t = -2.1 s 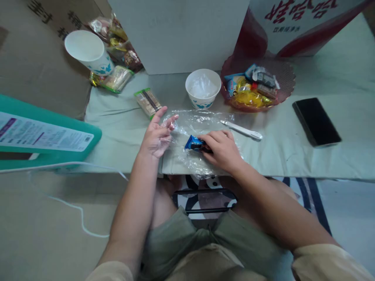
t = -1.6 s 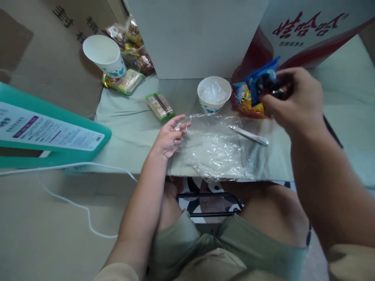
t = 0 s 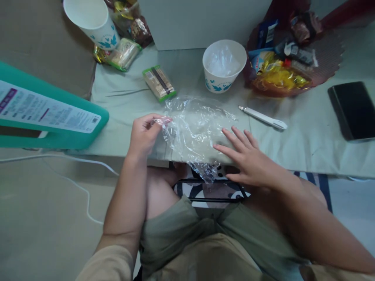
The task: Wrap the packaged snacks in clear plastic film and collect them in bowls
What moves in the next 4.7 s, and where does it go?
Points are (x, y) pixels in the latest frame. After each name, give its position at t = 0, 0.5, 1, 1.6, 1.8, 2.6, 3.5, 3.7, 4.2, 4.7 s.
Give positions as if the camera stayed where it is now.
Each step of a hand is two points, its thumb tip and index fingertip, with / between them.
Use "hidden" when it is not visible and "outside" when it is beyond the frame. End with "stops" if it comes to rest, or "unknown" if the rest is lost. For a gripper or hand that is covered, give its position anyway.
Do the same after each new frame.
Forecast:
clear plastic film sheet: (198, 137) (203, 124) (205, 131) (203, 130) (202, 132) (213, 136) (208, 137) (201, 137) (197, 164) (206, 118)
left hand: (165, 119)/(170, 120) (163, 127)/(163, 129) (166, 120)/(166, 125) (163, 110)/(161, 119) (160, 107)/(158, 116) (186, 135)/(183, 137) (176, 130)/(171, 127) (175, 129)/(170, 125) (179, 143)/(186, 125) (202, 123)/(201, 121)
right hand: (225, 168)/(210, 146) (246, 130)/(244, 137) (248, 118)/(244, 132) (245, 123)/(242, 127) (246, 123)/(242, 129) (246, 124)/(255, 112) (249, 125)/(260, 103) (222, 136)/(225, 107) (204, 160)/(201, 155) (215, 122)/(213, 116)

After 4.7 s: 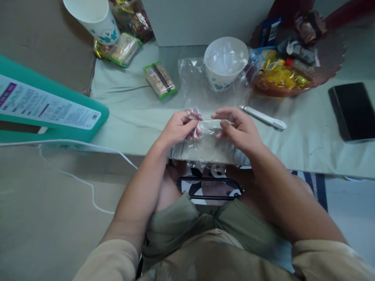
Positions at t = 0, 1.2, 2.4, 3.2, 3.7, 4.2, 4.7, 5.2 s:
clear plastic film sheet: (206, 117) (216, 127) (211, 125) (189, 107) (235, 14) (228, 41) (224, 58) (224, 58)
green-edged cracker packet with dark stripe: (161, 80) (161, 80) (161, 80) (161, 80) (161, 80) (161, 80) (167, 89) (189, 113)
white utility knife: (264, 118) (264, 118) (264, 118) (264, 118) (264, 118) (264, 118) (264, 118) (257, 113)
left hand: (202, 122)/(201, 120) (192, 126)/(191, 118) (189, 123)/(193, 120) (190, 104)/(188, 105) (227, 30)/(234, 25) (234, 68)/(243, 60) (185, 83)/(181, 56) (177, 105)/(177, 94)
right hand: (215, 122)/(213, 115) (224, 119)/(238, 97) (220, 131)/(230, 119) (242, 113)/(229, 116) (240, 111)/(225, 118) (254, 102)/(237, 111) (233, 111)/(234, 117) (252, 119)/(249, 108)

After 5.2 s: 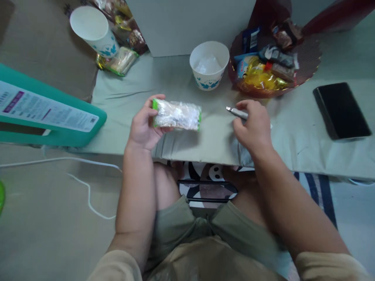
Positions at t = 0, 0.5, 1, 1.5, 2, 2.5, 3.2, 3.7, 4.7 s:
green-edged cracker packet with dark stripe: (177, 116) (189, 118) (189, 115) (187, 122) (199, 136) (196, 126) (195, 132) (195, 132) (292, 54)
white utility knife: (241, 114) (225, 111) (207, 119) (246, 114) (255, 117) stops
clear plastic film sheet: (179, 116) (192, 118) (190, 115) (187, 120) (190, 128) (204, 124) (197, 143) (196, 142) (197, 131)
left hand: (161, 108)/(163, 99) (188, 119)/(182, 101) (184, 116)/(180, 98) (178, 114)/(175, 109) (177, 110)/(172, 115) (169, 111)/(163, 104) (171, 145)/(170, 150) (174, 136)/(162, 130) (166, 116)/(164, 115)
right hand: (237, 120)/(234, 110) (229, 117)/(225, 125) (213, 125)/(212, 134) (248, 120)/(248, 114) (215, 138)/(212, 139) (244, 121)/(237, 123) (213, 165)/(211, 167) (213, 130)/(208, 112) (260, 76)/(267, 64)

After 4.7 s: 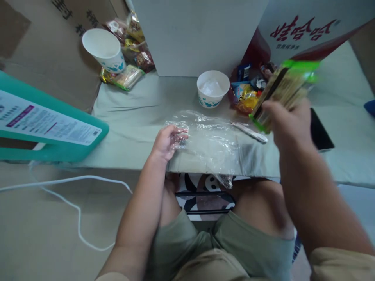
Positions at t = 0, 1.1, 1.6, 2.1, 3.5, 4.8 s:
green-edged cracker packet with dark stripe: (284, 92) (244, 80) stops
clear plastic film sheet: (206, 144) (206, 143) (200, 134) (194, 138) (199, 149) (205, 132)
left hand: (178, 131)/(177, 130) (181, 126)/(177, 128) (174, 125)/(171, 128) (161, 133)/(157, 129) (182, 153)/(183, 140) (190, 144)/(194, 134)
right hand: (259, 103)/(263, 95) (248, 84)/(253, 79) (211, 182)/(200, 158) (223, 153)/(223, 155) (206, 148)/(199, 129) (212, 141)/(206, 135)

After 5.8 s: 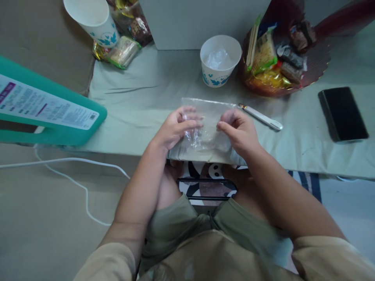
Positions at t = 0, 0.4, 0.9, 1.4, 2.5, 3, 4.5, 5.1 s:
clear plastic film sheet: (208, 126) (207, 126) (212, 121) (180, 107) hidden (220, 57) stops
green-edged cracker packet: (124, 52) (124, 52) (124, 52) (124, 52) (124, 52) (107, 49) (170, 111) (178, 106)
red-brown snack packet: (141, 30) (141, 30) (141, 30) (141, 30) (141, 30) (141, 30) (202, 109) (234, 111)
clear plastic film sheet: hidden hidden hidden hidden hidden hidden (206, 108) (234, 108)
left hand: (201, 122)/(195, 112) (192, 122)/(191, 118) (199, 118)/(193, 115) (185, 102)/(173, 102) (228, 64)/(230, 68) (154, 53)/(142, 40) (199, 124)/(200, 84) (211, 117)/(211, 93)
right hand: (213, 125)/(220, 122) (222, 128)/(222, 124) (219, 124)/(227, 120) (224, 114)/(219, 116) (208, 117)/(203, 124) (207, 122)/(203, 130) (213, 126)/(207, 101) (242, 106)/(231, 97)

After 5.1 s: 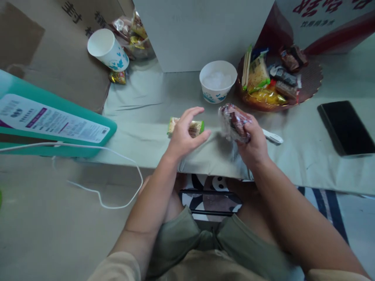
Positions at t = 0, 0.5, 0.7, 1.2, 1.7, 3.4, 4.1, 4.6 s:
white utility knife: (271, 136) (253, 126) (250, 120) (221, 132) (253, 126) (260, 130) stops
red-brown snack packet: (236, 123) (208, 121) (212, 120) (199, 107) (228, 138) (209, 136) (213, 134) (230, 130)
clear plastic film sheet: (233, 123) (206, 120) (210, 119) (198, 106) (230, 137) (195, 134) (189, 126) (203, 121)
left hand: (211, 132)/(210, 110) (208, 122)/(196, 106) (207, 123)/(202, 107) (198, 113)/(186, 97) (232, 146)/(226, 132) unknown
right hand: (240, 122)/(230, 113) (254, 131)/(256, 124) (248, 129)/(248, 127) (224, 140)/(224, 149) (250, 132)/(248, 117) (211, 161)/(210, 164) (210, 155)/(207, 155) (220, 139)/(229, 129)

